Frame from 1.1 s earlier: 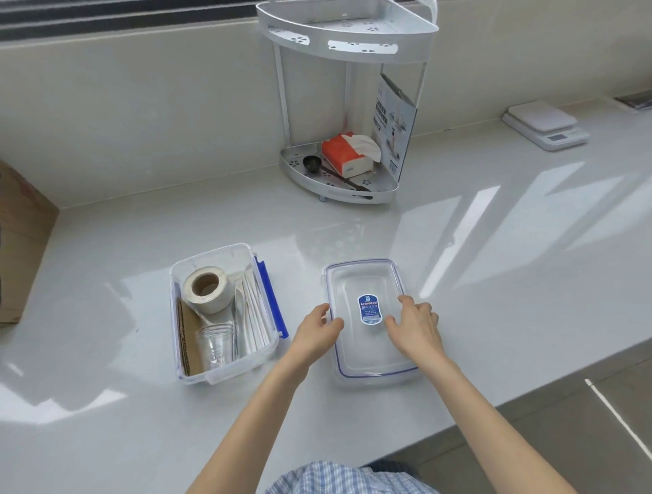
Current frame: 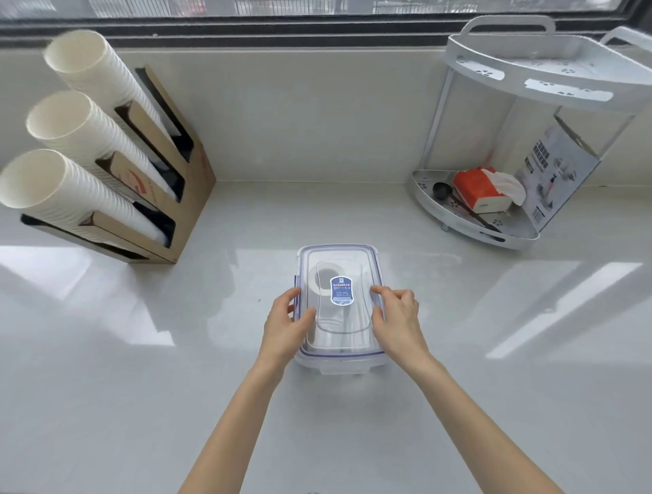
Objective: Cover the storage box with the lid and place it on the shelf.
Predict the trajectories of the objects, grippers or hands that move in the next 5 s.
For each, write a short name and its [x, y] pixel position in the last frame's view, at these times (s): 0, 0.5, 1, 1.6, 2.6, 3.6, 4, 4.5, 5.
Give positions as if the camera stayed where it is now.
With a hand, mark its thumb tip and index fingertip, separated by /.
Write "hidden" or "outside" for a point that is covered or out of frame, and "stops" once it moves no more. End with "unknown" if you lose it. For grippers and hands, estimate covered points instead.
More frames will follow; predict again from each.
left hand: [310, 307]/[301, 285] [302, 310]/[299, 289] [302, 309]/[300, 294] [302, 308]/[300, 294] [303, 307]/[291, 296] [295, 309]/[305, 311] [299, 306]/[301, 298] [299, 307]/[298, 297] [305, 308]/[303, 299]
right hand: [380, 305]/[371, 283] [379, 306]/[383, 288] [376, 301]/[384, 292] [373, 305]/[383, 313] [378, 302]/[385, 303] stops

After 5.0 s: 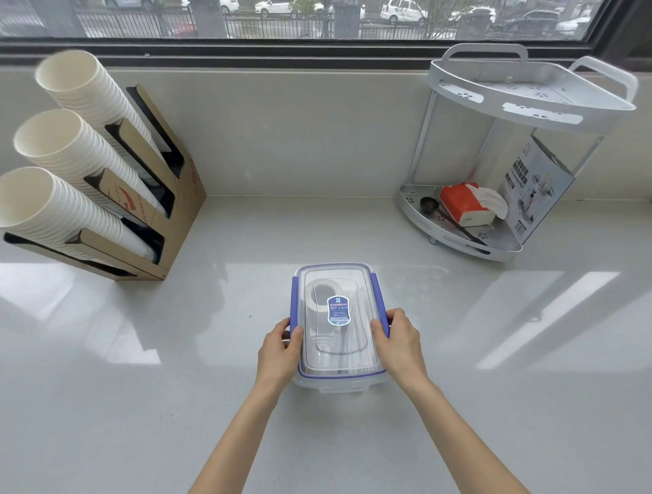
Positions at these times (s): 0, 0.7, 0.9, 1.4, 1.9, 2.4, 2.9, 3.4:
clear plastic lid with blue seal and label: [338, 321] [407, 248] [446, 208] [550, 82] [579, 7] [557, 12] [530, 47] [529, 53]
clear storage box with blue latches: [338, 331] [409, 260] [447, 223] [552, 108] [578, 38] [552, 39] [527, 67] [527, 72]
left hand: [297, 324]/[295, 314] [369, 246]/[356, 242] [405, 209]/[388, 204] [511, 84]/[478, 91] [556, 6]/[525, 24] [543, 24]/[539, 31] [533, 52]/[514, 66] [510, 71]/[511, 75]
right hand: [376, 316]/[380, 317] [459, 236]/[455, 236] [503, 192]/[496, 191] [616, 59]/[607, 62] outside outside [561, 32]/[557, 34] [558, 34]/[552, 30]

